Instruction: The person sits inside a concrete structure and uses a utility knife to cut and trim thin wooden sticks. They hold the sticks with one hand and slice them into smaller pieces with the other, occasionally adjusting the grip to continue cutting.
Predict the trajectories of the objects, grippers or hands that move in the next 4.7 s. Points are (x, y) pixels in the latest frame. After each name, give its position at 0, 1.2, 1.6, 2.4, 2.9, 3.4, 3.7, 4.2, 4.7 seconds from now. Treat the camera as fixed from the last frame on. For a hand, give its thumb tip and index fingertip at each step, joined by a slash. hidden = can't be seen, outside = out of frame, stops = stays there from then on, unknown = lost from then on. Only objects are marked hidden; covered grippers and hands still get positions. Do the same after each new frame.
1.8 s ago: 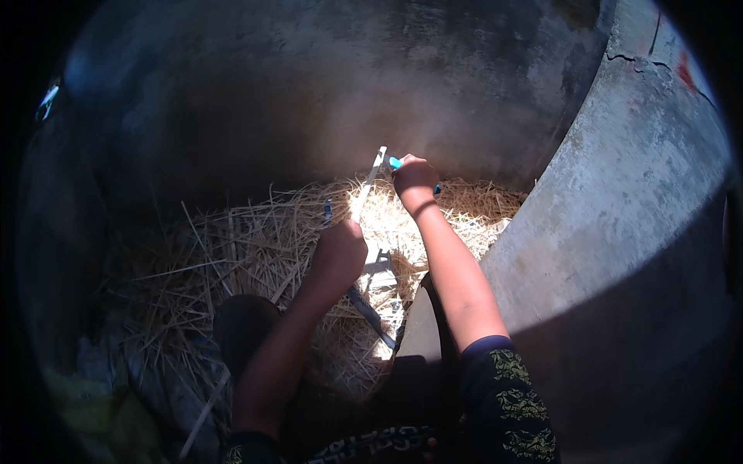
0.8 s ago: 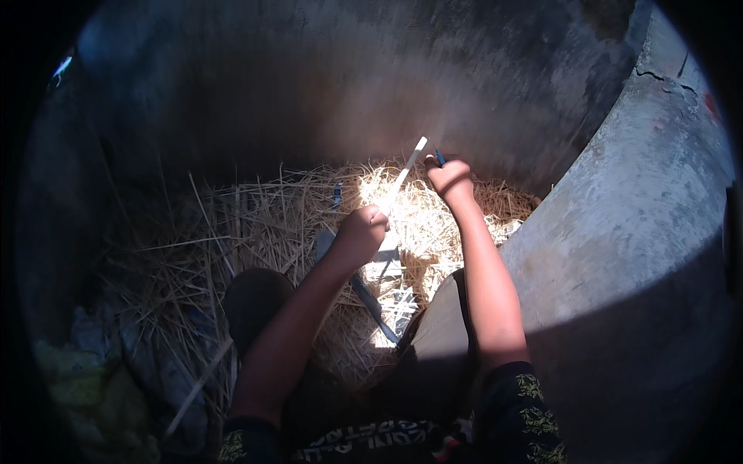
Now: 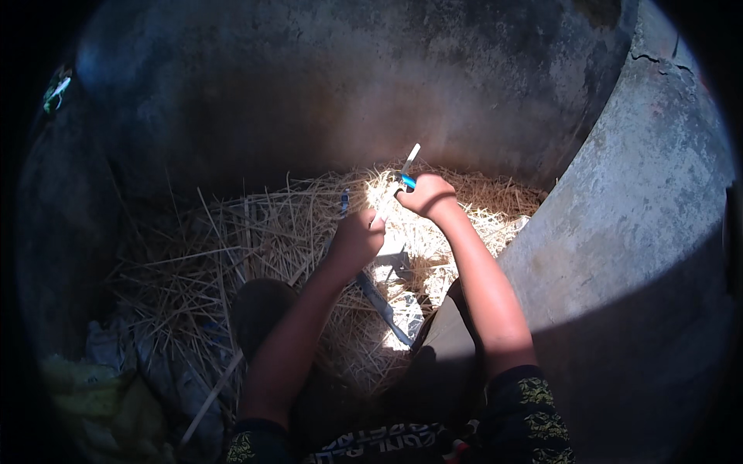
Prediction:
blue utility knife: (412, 184) (415, 170) (463, 157) (419, 172) (412, 174) (415, 175) (415, 179) (477, 159) (442, 168)
long thin wooden stick: (373, 226) (359, 243) (365, 242) (372, 240) (368, 238) (375, 240) (370, 244) (388, 243) (388, 246)
left hand: (383, 217)/(378, 228) (380, 209)/(379, 221) (386, 206)/(380, 223) (394, 209)/(395, 225) (392, 205)/(402, 219) (397, 201)/(408, 212) (397, 200)/(404, 209) (410, 209)/(406, 217) (408, 213)/(412, 217)
right hand: (401, 195)/(417, 196) (415, 173)/(418, 175) (447, 160)/(449, 169) (412, 182)/(420, 180) (407, 183)/(414, 183) (410, 185)/(419, 184) (411, 181)/(419, 181) (469, 157)/(468, 165) (431, 167)/(436, 173)

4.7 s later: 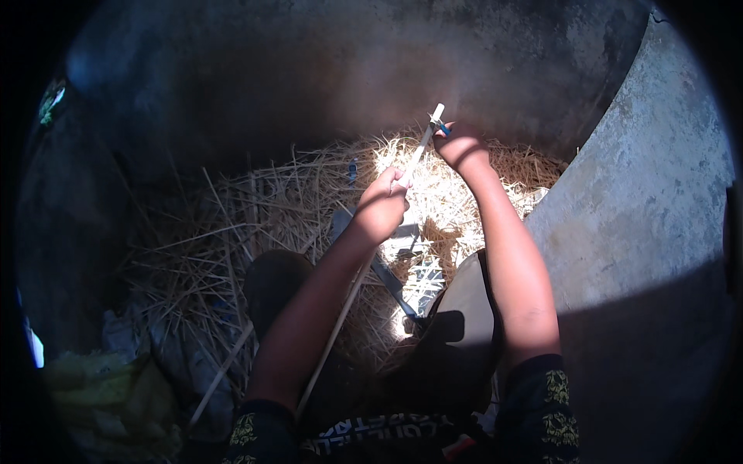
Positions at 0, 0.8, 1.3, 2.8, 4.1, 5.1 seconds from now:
blue utility knife: (447, 132) (428, 128) (486, 130) (418, 155) (429, 141) (426, 136)
long thin wooden stick: (385, 220) (383, 199) (391, 201) (380, 190) (384, 218) (378, 202)
left hand: (407, 183)/(412, 187) (394, 178)/(390, 183) (402, 194)/(397, 199) (390, 181)/(390, 188) (399, 185)/(403, 200) (390, 171)/(395, 189)
right hand: (434, 132)/(441, 138) (426, 127)/(430, 129) (478, 132)/(479, 141) (420, 161)/(427, 162) (429, 143)/(432, 143) (427, 137)/(429, 139)

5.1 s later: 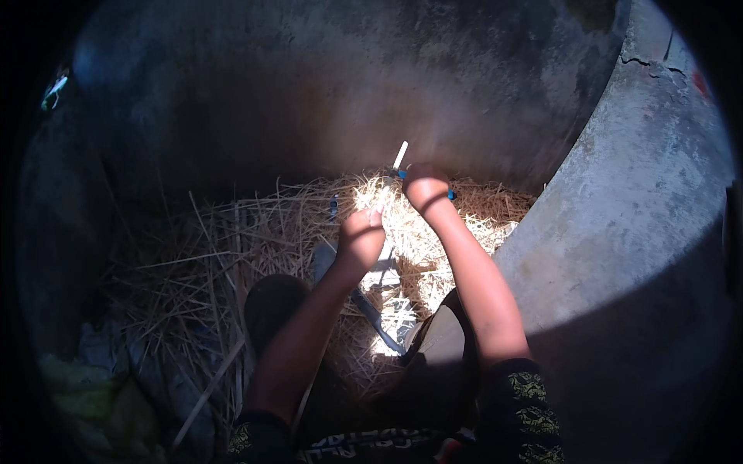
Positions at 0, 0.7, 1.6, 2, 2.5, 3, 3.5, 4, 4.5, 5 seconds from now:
blue utility knife: (407, 177) (488, 191) (461, 179) (417, 190) (436, 164) (480, 177) (398, 265) (386, 274) (394, 271) (475, 218)
long thin wooden stick: (365, 238) (382, 247) (392, 265) (380, 259) (382, 247) (378, 280) (354, 289) (356, 291) (357, 286) (368, 301)
left hand: (376, 209)/(380, 226) (395, 227)/(400, 239) (405, 237)/(409, 253) (393, 225)/(395, 243) (396, 209)/(397, 228) (404, 252)/(399, 270) (361, 290)/(357, 296) (365, 295)/(354, 294) (361, 296)/(350, 295) (364, 311)/(360, 300)
right hand: (409, 179)/(410, 180) (473, 197)/(479, 205) (454, 178)/(459, 185) (409, 197)/(416, 197) (436, 172)/(439, 176) (470, 180)/(473, 185) (395, 271)/(399, 268) (386, 277)/(390, 277) (394, 271)/(397, 269) (468, 227)/(470, 231)

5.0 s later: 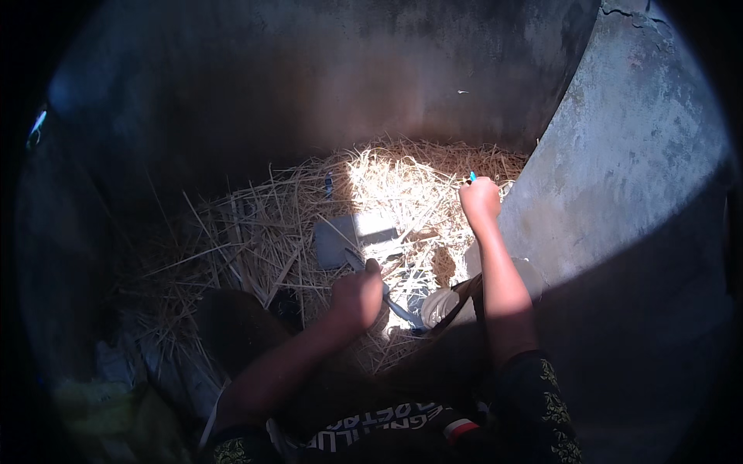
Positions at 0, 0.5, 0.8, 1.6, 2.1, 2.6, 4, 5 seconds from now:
blue utility knife: (474, 179) (398, 231) (397, 239) (433, 220) (455, 218) (401, 234) (431, 210) (428, 221)
long thin wooden stick: (373, 270) (362, 260) (364, 258) (376, 263) (375, 273) (359, 267) (367, 273) (355, 264)
left hand: (370, 280)/(365, 270) (370, 266)/(360, 267) (367, 277)/(360, 269) (368, 277)/(364, 268) (368, 292)/(364, 284) (366, 274)/(360, 274) (377, 273)/(368, 277) (366, 264)/(357, 271)
right hand: (468, 188)/(469, 192) (400, 241)/(410, 241) (392, 247)/(402, 246) (433, 219)/(435, 221) (455, 226)/(458, 227) (400, 241)/(405, 237) (429, 213)/(432, 213) (411, 212)/(414, 225)

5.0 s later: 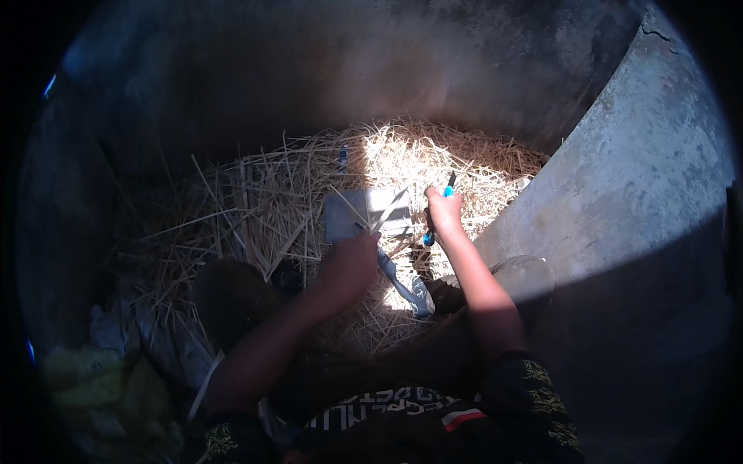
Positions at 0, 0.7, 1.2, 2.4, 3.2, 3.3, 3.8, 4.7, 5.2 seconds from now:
blue utility knife: (443, 203) (441, 186) (470, 182) (416, 207) (399, 220) (404, 219) (410, 213) (450, 194) (461, 196)
long thin wooden stick: (368, 239) (373, 250) (379, 251) (371, 239) (372, 240) (373, 240) (375, 241) (375, 242) (384, 241)
left hand: (380, 240)/(369, 246) (390, 243)/(381, 253) (388, 251)/(381, 257) (383, 238)/(373, 252) (382, 236)/(369, 254) (382, 238)/(370, 254) (384, 239)/(375, 256) (387, 236)/(377, 252) (396, 240)/(383, 250)
right hand: (427, 192)/(429, 205) (441, 195)/(442, 197) (452, 176)/(453, 188) (411, 214)/(418, 218) (395, 228)/(401, 229) (401, 223)/(403, 221) (407, 219)/(413, 215) (435, 176)/(428, 186) (443, 179)/(446, 194)

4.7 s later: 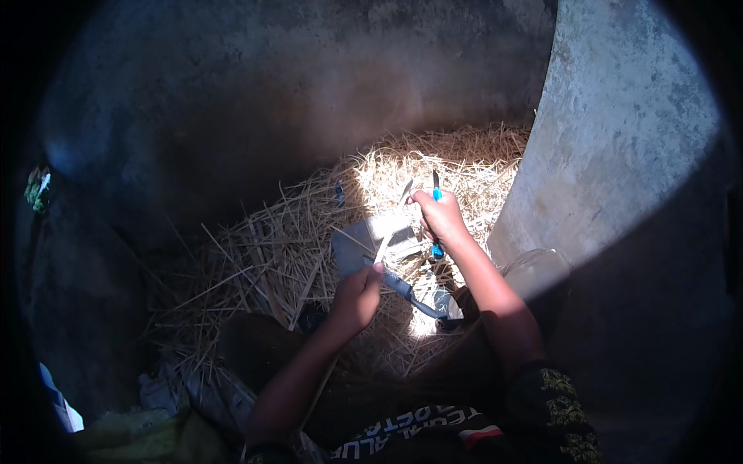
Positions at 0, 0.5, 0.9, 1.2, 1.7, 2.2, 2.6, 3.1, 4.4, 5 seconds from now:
blue utility knife: (437, 208) (446, 207) (450, 206) (456, 201) (425, 222) (446, 196) (444, 198) (447, 200) (430, 199) (448, 193)
long thin wooden stick: (371, 275) (378, 273) (379, 274) (381, 274) (378, 274) (381, 269) (384, 267) (384, 265) (383, 263) (373, 270)
left hand: (379, 267)/(376, 284) (387, 271)/(380, 282) (389, 272)/(380, 284) (390, 273)/(381, 284) (385, 267)/(378, 279) (390, 263)/(383, 277) (390, 266)/(384, 277) (393, 266)/(385, 277) (390, 260)/(383, 265) (383, 274)/(376, 281)
right hand: (416, 194)/(412, 205) (423, 195)/(430, 210) (428, 193)/(434, 206) (435, 187)/(437, 193) (419, 221)/(421, 221) (443, 192)/(443, 194) (441, 195)/(442, 197) (444, 198)/(445, 197) (430, 198)/(429, 197) (438, 198)/(441, 199)

